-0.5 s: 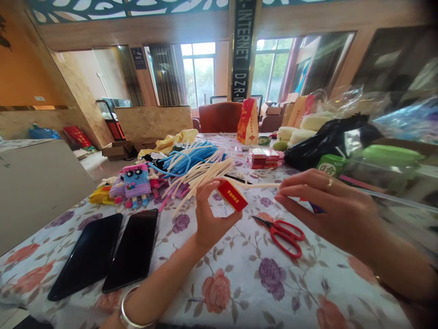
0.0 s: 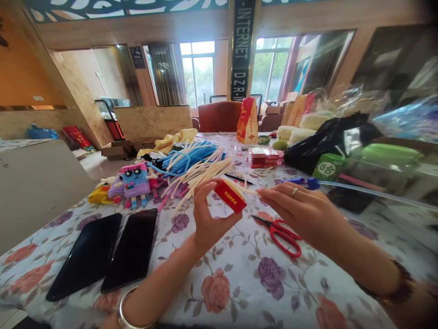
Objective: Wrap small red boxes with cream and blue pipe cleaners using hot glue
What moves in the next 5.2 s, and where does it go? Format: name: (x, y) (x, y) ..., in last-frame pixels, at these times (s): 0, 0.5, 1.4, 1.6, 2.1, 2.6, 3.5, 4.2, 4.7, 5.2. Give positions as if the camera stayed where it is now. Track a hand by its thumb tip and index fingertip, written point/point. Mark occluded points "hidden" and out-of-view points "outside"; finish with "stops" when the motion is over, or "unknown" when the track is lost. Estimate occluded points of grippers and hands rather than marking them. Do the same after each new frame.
small red box wrapped in pipe cleaners: (230, 195) (227, 192) (227, 192) (227, 192) (230, 191) (231, 194) (233, 193) (237, 198) (235, 197) (240, 195)
cream pipe cleaner: (252, 192) (248, 199) (247, 203) (247, 203) (249, 199) (251, 197) (252, 199) (263, 235) (246, 193) (248, 190)
left hand: (242, 208)/(216, 185) (242, 207)/(212, 183) (242, 206)/(213, 182) (242, 205)/(214, 182) (245, 205)/(212, 173) (246, 208)/(213, 174) (237, 198)/(215, 178) (238, 206)/(240, 200) (243, 222)/(251, 225) (245, 217)/(255, 209)
right hand: (271, 201)/(259, 195) (264, 210)/(254, 207) (255, 213)/(248, 208) (254, 212)/(246, 208) (253, 209)/(247, 207) (256, 203)/(250, 202) (250, 209)/(250, 219) (240, 211)/(234, 209) (239, 218)/(236, 197) (240, 214)/(243, 199)

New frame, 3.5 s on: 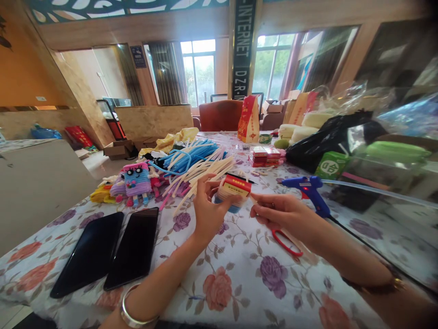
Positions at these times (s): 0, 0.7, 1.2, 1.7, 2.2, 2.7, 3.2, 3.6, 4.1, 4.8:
small red box wrapped in pipe cleaners: (234, 191) (239, 196) (237, 195) (242, 193) (244, 204) (245, 201) (237, 195) (234, 200) (232, 198) (237, 193)
cream pipe cleaner: (253, 197) (265, 233) (248, 191) (250, 188) (239, 202) (240, 199) (255, 205) (252, 198) (254, 200) (254, 223)
left hand: (239, 196)/(216, 176) (240, 204)/(241, 198) (245, 220)/(252, 223) (246, 215)/(257, 207) (247, 211)/(243, 181) (242, 209)/(244, 185) (245, 200)/(241, 198) (241, 195)/(243, 196) (239, 193)/(240, 193) (242, 205)/(235, 176)
right hand: (252, 207)/(251, 217) (241, 209)/(235, 207) (240, 216)/(237, 195) (242, 213)/(245, 197) (237, 221)/(245, 207) (237, 219)/(241, 201) (240, 210)/(241, 208) (243, 207)/(246, 218) (249, 207)/(249, 212) (239, 213)/(231, 200)

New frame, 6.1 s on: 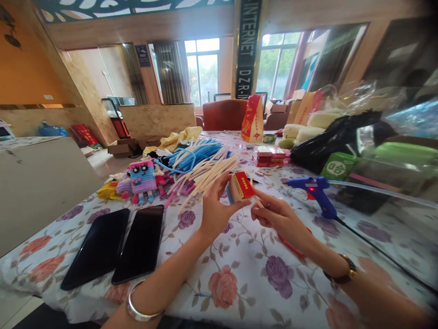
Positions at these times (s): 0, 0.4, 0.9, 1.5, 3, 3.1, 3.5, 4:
small red box wrapped in pipe cleaners: (240, 187) (240, 190) (244, 193) (238, 191) (252, 197) stops
cream pipe cleaner: (255, 198) (254, 201) (259, 215) (257, 211) (254, 186) (254, 184) (258, 180) (267, 186)
left hand: (250, 201)/(231, 171) (252, 203)/(228, 169) (250, 205)/(242, 175) (246, 204)/(262, 191) (259, 216)/(280, 213) (253, 210)/(272, 204) (252, 210)/(257, 189) (253, 208)/(253, 182)
right hand: (252, 207)/(243, 187) (255, 206)/(244, 190) (258, 204)/(247, 197) (270, 192)/(260, 180) (292, 191)/(275, 190) (288, 183)/(273, 180) (271, 190)/(259, 181) (266, 206)/(262, 202)

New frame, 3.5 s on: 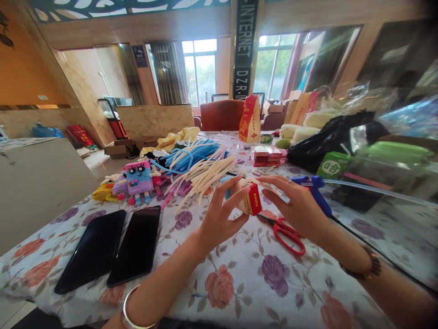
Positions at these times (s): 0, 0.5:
cream pipe cleaner: (253, 180) (262, 186)
right hand: (266, 189)/(254, 181) (262, 206)/(258, 201)

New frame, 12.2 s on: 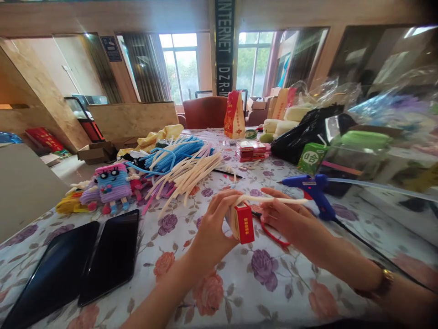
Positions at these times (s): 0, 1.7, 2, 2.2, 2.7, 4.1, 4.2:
small red box wrapped in pipe cleaners: (242, 222) (235, 220) (234, 219) (230, 217) (233, 222) (237, 226) (238, 226)
blue hot glue gun: (311, 186) (311, 186) (313, 187) (311, 190) (303, 205) (287, 216) (287, 216)
cream pipe cleaner: (270, 200) (229, 204) (228, 202) (228, 196) (230, 204) (234, 211) (234, 211)
left hand: (246, 226)/(246, 201) (236, 221)/(237, 200) (237, 220)/(236, 198) (235, 220)/(233, 197) (238, 222)/(238, 202) (241, 221)/(246, 205) (241, 221)/(246, 205)

